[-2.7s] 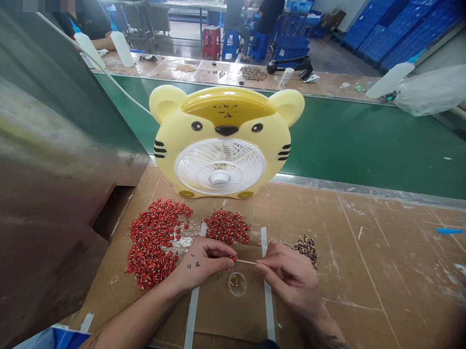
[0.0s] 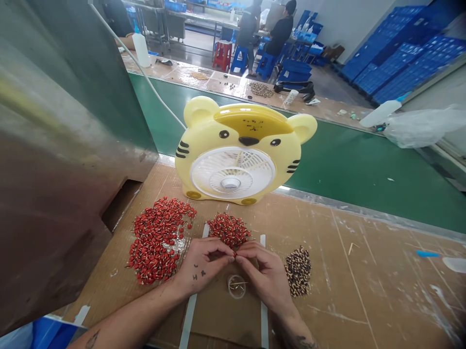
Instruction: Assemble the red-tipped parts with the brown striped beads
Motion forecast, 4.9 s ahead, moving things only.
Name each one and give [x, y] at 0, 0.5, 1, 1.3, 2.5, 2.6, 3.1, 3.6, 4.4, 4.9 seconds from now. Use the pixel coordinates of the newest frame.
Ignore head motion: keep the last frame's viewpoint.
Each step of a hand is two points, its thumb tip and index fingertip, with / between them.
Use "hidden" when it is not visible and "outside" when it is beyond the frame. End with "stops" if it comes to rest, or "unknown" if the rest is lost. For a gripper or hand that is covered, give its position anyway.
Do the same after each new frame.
wooden toothpick: [238, 284] [238, 284] [238, 284] [240, 283] [236, 283] [236, 283] [237, 285] [237, 283] [235, 283] [253, 267]
red-tipped part: hidden hidden hidden hidden hidden hidden hidden [231, 245] [235, 253] [238, 257]
left hand: [232, 256]/[236, 259] [233, 256]/[237, 259] [217, 227]/[223, 224] [180, 226]/[187, 223] [200, 241]/[204, 246] [200, 241]/[204, 247] [198, 241]/[201, 250] [229, 245]/[229, 247] [236, 257]/[236, 251] [237, 258]/[239, 254]
right hand: [239, 256]/[236, 261] [239, 256]/[235, 260] [259, 259]/[252, 252] [248, 287]/[246, 284] [244, 284]/[241, 288] [244, 284]/[242, 288] [245, 289]/[241, 292] [245, 282]/[243, 287] [243, 280]/[243, 288] [268, 268]/[266, 274]

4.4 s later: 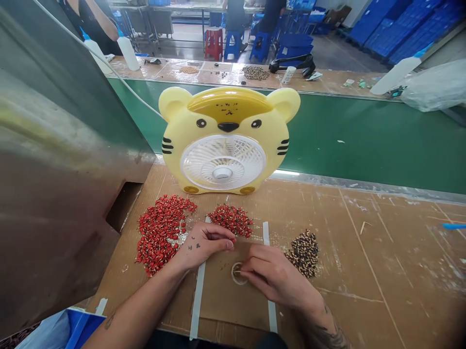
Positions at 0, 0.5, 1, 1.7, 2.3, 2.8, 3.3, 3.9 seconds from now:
wooden toothpick: [238, 270] [253, 254] [251, 249] [243, 272] stops
right hand: [245, 267]/[246, 274] [267, 254]/[265, 260] [263, 251]/[263, 256] [252, 268]/[257, 272] [293, 252]/[288, 256] [296, 253]/[296, 262] [252, 246]/[246, 244] [245, 246]/[241, 245]

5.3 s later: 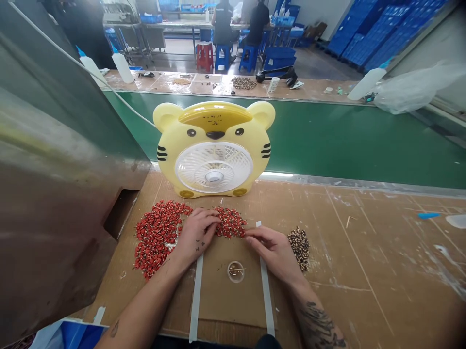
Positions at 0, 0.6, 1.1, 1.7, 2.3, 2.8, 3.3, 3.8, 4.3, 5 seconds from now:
wooden toothpick: [237, 269] [235, 269] [237, 269] [234, 269] [234, 269] [241, 251] [239, 248] [238, 270] stops
left hand: [213, 221]/[221, 222] [179, 231]/[185, 236] [196, 230]/[203, 229] [225, 248]/[225, 245] [226, 247]/[227, 242] [230, 251]/[231, 248] [230, 250]/[230, 247] [229, 248]/[228, 243] [223, 242]/[222, 237] [225, 245]/[225, 240]
right hand: [247, 239]/[243, 239] [240, 268]/[242, 271] [242, 268]/[238, 269] [236, 268]/[238, 274] [240, 268]/[240, 276] [254, 250]/[252, 255] [250, 245]/[254, 255] [243, 266]/[255, 275] [285, 243]/[279, 244] [265, 243]/[261, 246]

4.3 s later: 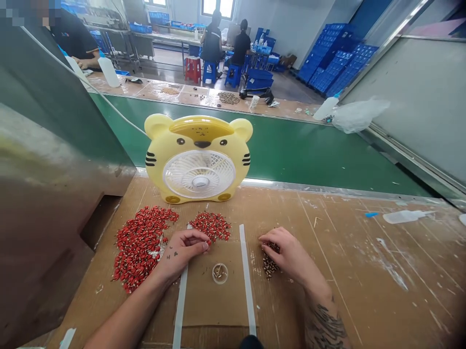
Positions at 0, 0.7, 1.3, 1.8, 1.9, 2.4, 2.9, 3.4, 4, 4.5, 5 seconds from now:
brown striped bead: hidden hidden hidden [256, 237] [255, 238] [217, 246] [217, 244] [217, 245] [216, 246] [218, 240] hidden
left hand: [209, 245]/[208, 240] [211, 247]/[210, 243] [212, 248]/[211, 244] [211, 246]/[210, 243] [212, 247]/[211, 243] [213, 248]/[211, 244] [212, 248]/[217, 247] [211, 248]/[216, 248] [210, 248]/[215, 250] [212, 241]/[215, 241] [168, 234]/[172, 235]
right hand: [264, 244]/[260, 245] [247, 243]/[244, 247] [255, 239]/[259, 245] [257, 238]/[257, 238] [254, 239]/[255, 240] [219, 246]/[216, 246] [221, 245]/[216, 247] [220, 247]/[215, 247] [221, 249]/[215, 250] [221, 243]/[216, 240] [220, 264]/[220, 263]

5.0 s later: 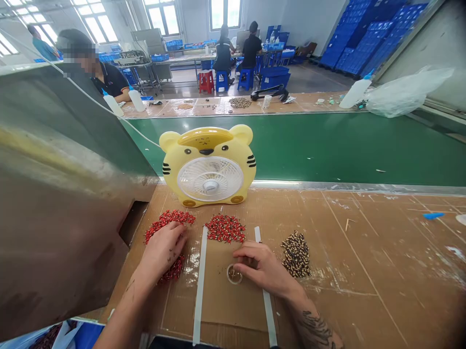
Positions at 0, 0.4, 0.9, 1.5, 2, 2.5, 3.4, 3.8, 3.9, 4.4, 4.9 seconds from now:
wooden toothpick: [235, 272] [234, 273] [233, 273] [234, 272] [233, 272] [233, 276] [240, 252] [237, 252] [238, 252] [238, 273] [235, 273]
red-tipped part: hidden hidden [220, 238] [210, 241] [217, 235] [215, 238] [226, 250] [226, 251] [227, 251] [225, 248] [223, 246]
left hand: [186, 235]/[190, 236] [183, 242]/[188, 250] [217, 240]/[221, 240] [215, 238]/[217, 246] [217, 239]/[220, 232] [216, 240]/[218, 237] [227, 249]/[228, 246] [228, 253]/[230, 249] [228, 252]/[230, 249] [226, 250]/[227, 246] [224, 247]/[225, 245]
right hand: [234, 264]/[234, 264] [234, 276]/[238, 280] [234, 270]/[238, 277] [235, 266]/[240, 276] [234, 267]/[239, 276] [235, 269]/[242, 280] [249, 249]/[248, 256] [245, 249]/[244, 255] [245, 249]/[244, 256] [245, 259]/[253, 269] [262, 242]/[257, 244]

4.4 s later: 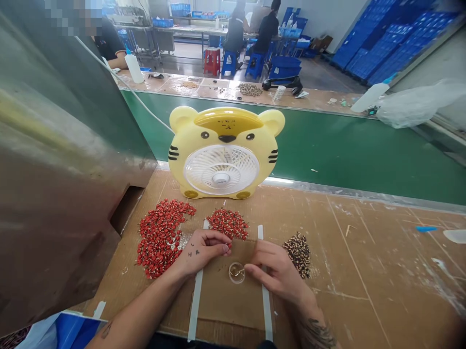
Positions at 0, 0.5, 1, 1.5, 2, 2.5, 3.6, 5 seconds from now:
brown striped bead: hidden hidden hidden hidden hidden [250, 243] [234, 244] [233, 242]
right hand: [250, 260]/[257, 270] [265, 240]/[259, 242] [271, 232]/[269, 236] [271, 242]/[264, 248] [276, 241]/[275, 245] [252, 244]/[251, 241] [236, 244]/[236, 244] [234, 244]/[229, 243]

